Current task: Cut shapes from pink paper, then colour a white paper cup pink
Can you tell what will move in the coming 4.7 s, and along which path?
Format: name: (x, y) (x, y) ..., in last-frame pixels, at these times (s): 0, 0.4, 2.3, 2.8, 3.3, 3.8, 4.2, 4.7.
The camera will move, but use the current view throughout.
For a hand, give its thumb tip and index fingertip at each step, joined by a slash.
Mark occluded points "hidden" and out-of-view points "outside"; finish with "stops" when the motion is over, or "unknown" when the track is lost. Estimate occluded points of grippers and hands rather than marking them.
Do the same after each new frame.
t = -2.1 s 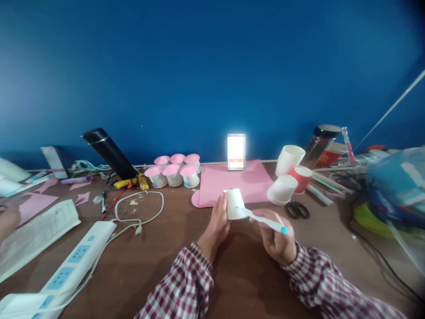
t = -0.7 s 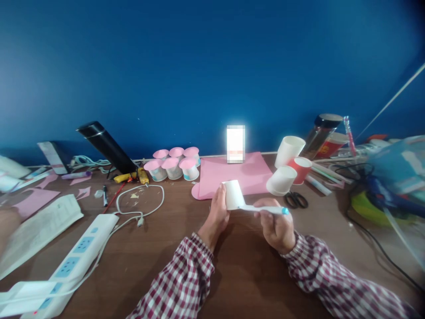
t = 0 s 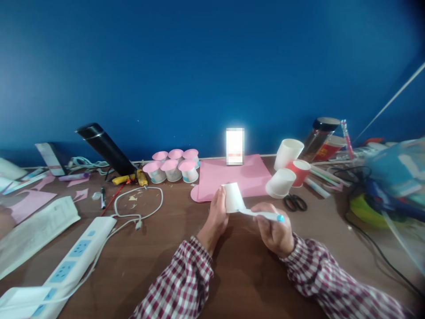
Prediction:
short white paper cup: (233, 198) (234, 199) (231, 197) (232, 197) (231, 197) (232, 196) (213, 190) (178, 187)
white marker with blue cap: (262, 214) (263, 212) (252, 192) (244, 190) (244, 190) (244, 190) (245, 194) (239, 194)
left hand: (225, 188)/(232, 190) (222, 187)/(232, 192) (222, 187)/(229, 188) (220, 187)/(231, 187) (225, 189)/(231, 185) (232, 192)/(231, 186) (217, 195)/(204, 180) (193, 190)/(173, 176)
right hand: (260, 215)/(253, 212) (259, 214)/(252, 207) (248, 206)/(250, 188) (251, 204)/(250, 189) (250, 200)/(253, 188) (248, 197)/(247, 193) (249, 203)/(253, 201) (245, 207)/(244, 206)

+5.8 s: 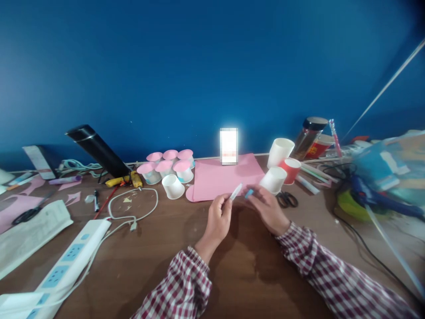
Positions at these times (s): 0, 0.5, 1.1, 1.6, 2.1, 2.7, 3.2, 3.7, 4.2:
white marker with blue cap: (234, 194) (241, 196) (246, 194) (244, 197) (244, 197) (242, 199) (240, 197) (247, 213) (239, 206)
left hand: (233, 201)/(234, 197) (234, 202)/(239, 202) (235, 202)/(241, 201) (235, 202)/(241, 202) (235, 203)/(241, 202) (236, 204)/(243, 203) (233, 203)/(237, 202) (235, 215)/(236, 202) (136, 275)/(133, 260)
right hand: (248, 195)/(247, 188) (259, 187)/(258, 181) (256, 189)/(255, 182) (254, 190)/(251, 184) (253, 191)/(251, 185) (250, 194)/(248, 191) (243, 198)/(241, 191) (243, 200)/(240, 197) (242, 202)/(238, 209)

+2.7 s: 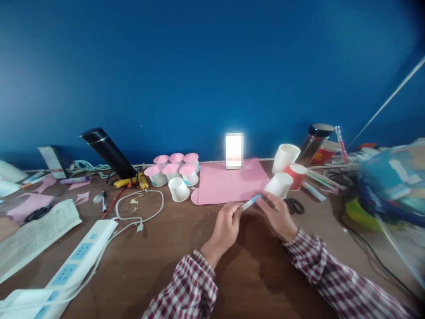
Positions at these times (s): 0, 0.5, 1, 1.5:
white marker with blue cap: (250, 203) (247, 201) (253, 217) (246, 208)
left hand: (242, 208)/(248, 207) (239, 207)/(243, 206) (241, 219)/(242, 207) (143, 276)/(141, 260)
right hand: (256, 198)/(254, 195) (249, 202)/(246, 195) (248, 205)/(246, 201) (248, 207)/(244, 213)

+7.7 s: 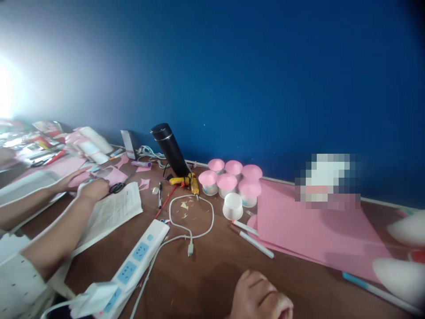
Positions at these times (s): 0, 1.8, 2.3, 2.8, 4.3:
white marker with pink cap: (244, 227) (244, 227) (244, 227) (244, 227) (333, 258)
white marker with brown cap: (256, 245) (256, 245) (256, 245) (256, 245) (354, 273)

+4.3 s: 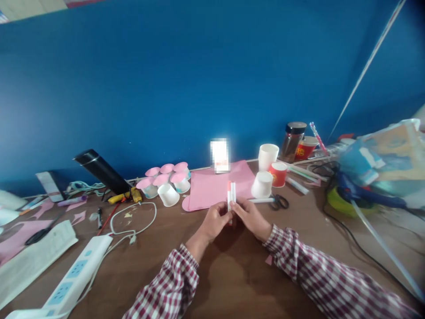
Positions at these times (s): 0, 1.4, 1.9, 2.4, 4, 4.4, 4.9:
white marker with blue cap: (261, 200) (261, 200) (261, 200) (261, 200) (237, 205) (227, 213) (326, 138)
white marker with pink cap: (229, 196) (222, 205) (225, 204) (227, 205) (220, 208) (218, 210) (222, 214)
white marker with brown cap: (234, 196) (226, 204) (225, 202) (230, 200) (292, 196) stops
tall white paper cup: (262, 184) hidden (275, 174) stops
left hand: (237, 208)/(236, 212) (230, 212)/(231, 213) (230, 212)/(232, 213) (228, 210)/(231, 207) (226, 210)/(226, 209) (226, 206)/(228, 211) (230, 209)/(232, 210)

